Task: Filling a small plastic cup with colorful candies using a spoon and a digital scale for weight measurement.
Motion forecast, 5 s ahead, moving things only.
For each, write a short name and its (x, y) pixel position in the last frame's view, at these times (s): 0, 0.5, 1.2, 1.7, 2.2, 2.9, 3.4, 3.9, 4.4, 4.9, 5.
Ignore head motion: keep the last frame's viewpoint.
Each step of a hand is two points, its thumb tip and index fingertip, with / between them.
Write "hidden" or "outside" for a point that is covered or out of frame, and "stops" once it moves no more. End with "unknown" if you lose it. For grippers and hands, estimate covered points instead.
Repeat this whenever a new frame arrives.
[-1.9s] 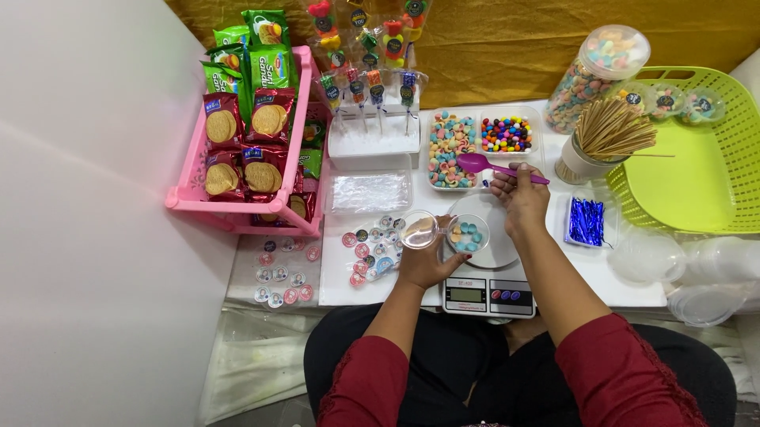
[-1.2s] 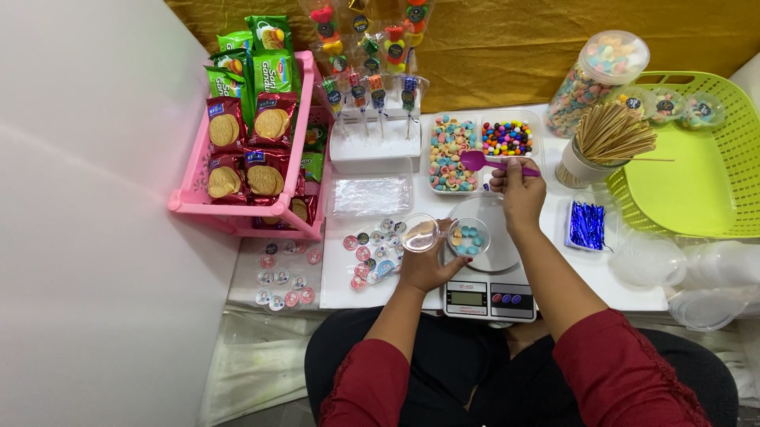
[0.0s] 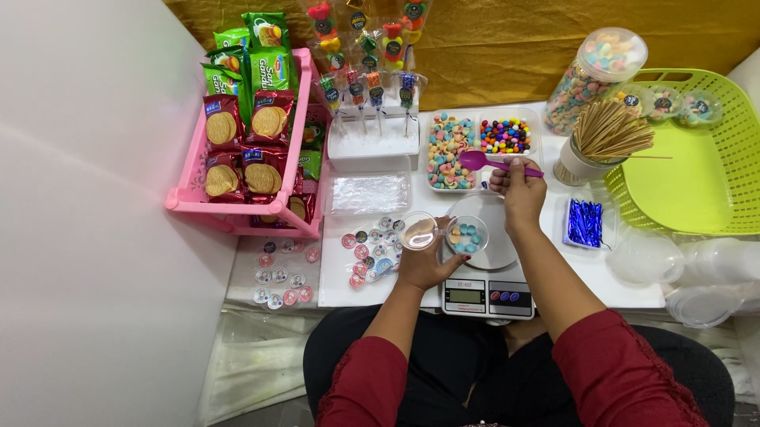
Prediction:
purple plastic spoon: (488, 164) (492, 163) (486, 167) (493, 168) (489, 166) (516, 186) (503, 222) (507, 181) (485, 151) stops
right hand: (519, 161)/(506, 161) (504, 166)/(495, 165) (507, 168)/(496, 169) (520, 168)/(508, 167) (517, 167)/(506, 166) (557, 172)/(544, 180) (520, 210)/(508, 221) (534, 172)/(521, 179) (500, 144)/(491, 150) (518, 148)/(505, 150) (512, 148)/(500, 150)

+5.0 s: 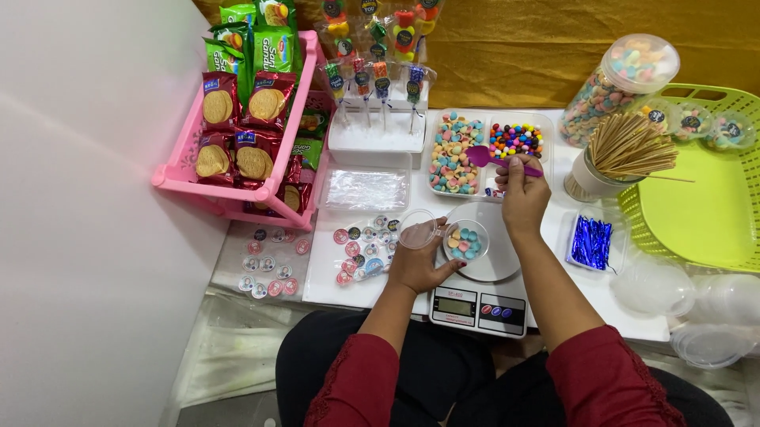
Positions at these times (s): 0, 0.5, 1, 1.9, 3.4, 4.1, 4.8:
purple plastic spoon: (494, 160) (494, 166) (497, 170) (496, 170) (517, 194) (502, 246) (483, 254)
right hand: (518, 159)/(506, 161) (526, 165)/(513, 164) (530, 170)/(519, 169) (533, 171)/(521, 169) (561, 192)/(548, 193) (523, 236)/(510, 245) (493, 245)/(489, 255)

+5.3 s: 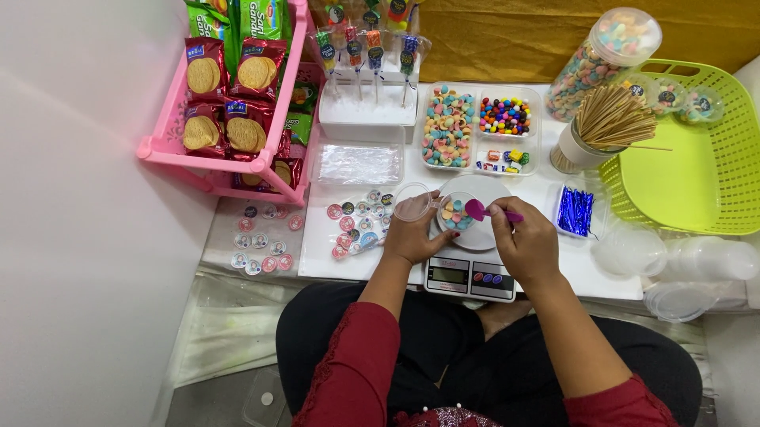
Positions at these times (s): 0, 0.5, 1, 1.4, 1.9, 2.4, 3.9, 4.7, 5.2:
purple plastic spoon: (486, 212) (496, 146) (488, 149) (495, 152) (507, 188) (490, 198) (511, 164) (492, 200) (499, 157)
right hand: (496, 204)/(490, 213) (508, 139)/(501, 144) (519, 145)/(508, 145) (532, 152)/(521, 151) (540, 167)/(527, 179) (512, 177)/(499, 190) (551, 153)/(539, 157) (517, 178)/(504, 190) (525, 148)/(511, 154)

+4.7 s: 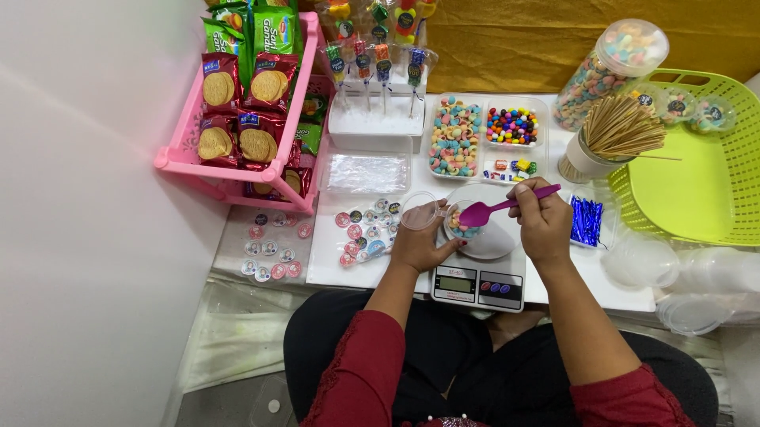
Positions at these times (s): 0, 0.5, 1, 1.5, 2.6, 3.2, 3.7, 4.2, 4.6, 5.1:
purple plastic spoon: (496, 208) (504, 165) (488, 155) (498, 158) (501, 157) (506, 201) (498, 204) (501, 164) (482, 155) (452, 166)
right hand: (521, 186)/(508, 198) (529, 157)/(516, 163) (515, 151)/(504, 152) (530, 155)/(521, 156) (536, 153)/(526, 153) (535, 182)/(524, 192) (520, 186)/(509, 198) (520, 151)/(510, 158) (497, 147)/(490, 152) (460, 162)/(458, 162)

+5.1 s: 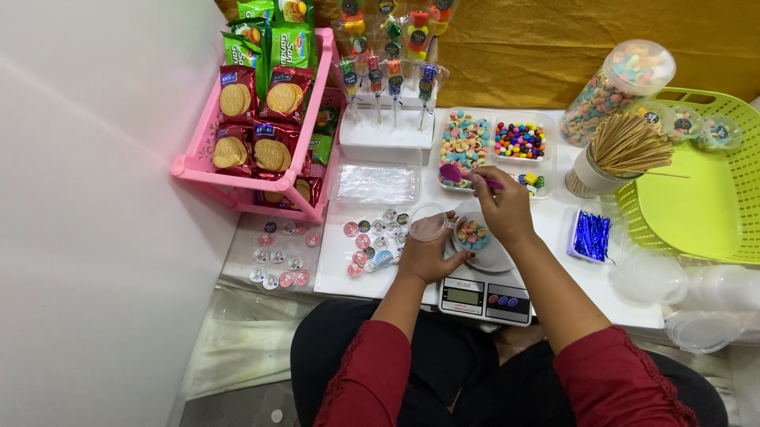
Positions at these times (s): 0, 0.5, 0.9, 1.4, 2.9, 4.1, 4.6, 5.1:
purple plastic spoon: (464, 177) (508, 166) (498, 171) (515, 178) (514, 173) (513, 174) (528, 201) (505, 213)
right hand: (473, 173)/(471, 174) (526, 156)/(519, 161) (523, 164)/(512, 167) (557, 172)/(540, 176) (532, 160)/(521, 170) (560, 168)/(539, 172) (575, 167)/(550, 186) (515, 183)/(509, 207)

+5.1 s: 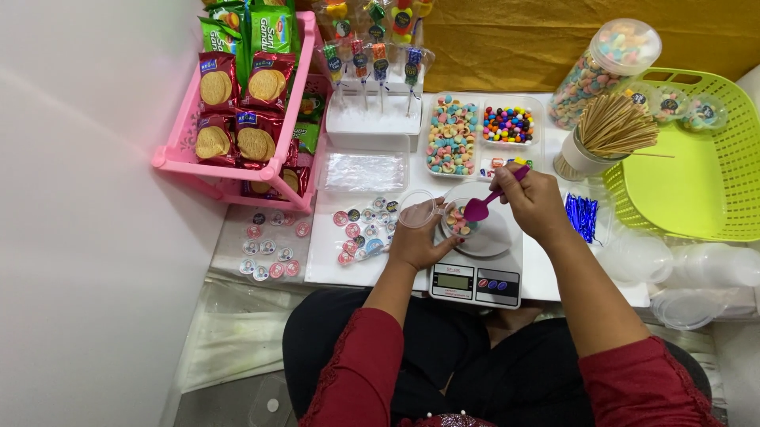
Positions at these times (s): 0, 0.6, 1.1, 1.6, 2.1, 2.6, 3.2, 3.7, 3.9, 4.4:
purple plastic spoon: (489, 198) (485, 150) (491, 147) (490, 152) (496, 151) (491, 154) stops
right hand: (497, 167)/(493, 192) (496, 135)/(492, 145) (518, 129)/(504, 141) (520, 138)/(506, 148) (531, 139)/(515, 148) (528, 142)/(510, 150) (518, 141)/(501, 149) (517, 144)/(499, 151) (523, 143)/(506, 150) (527, 148)/(510, 151)

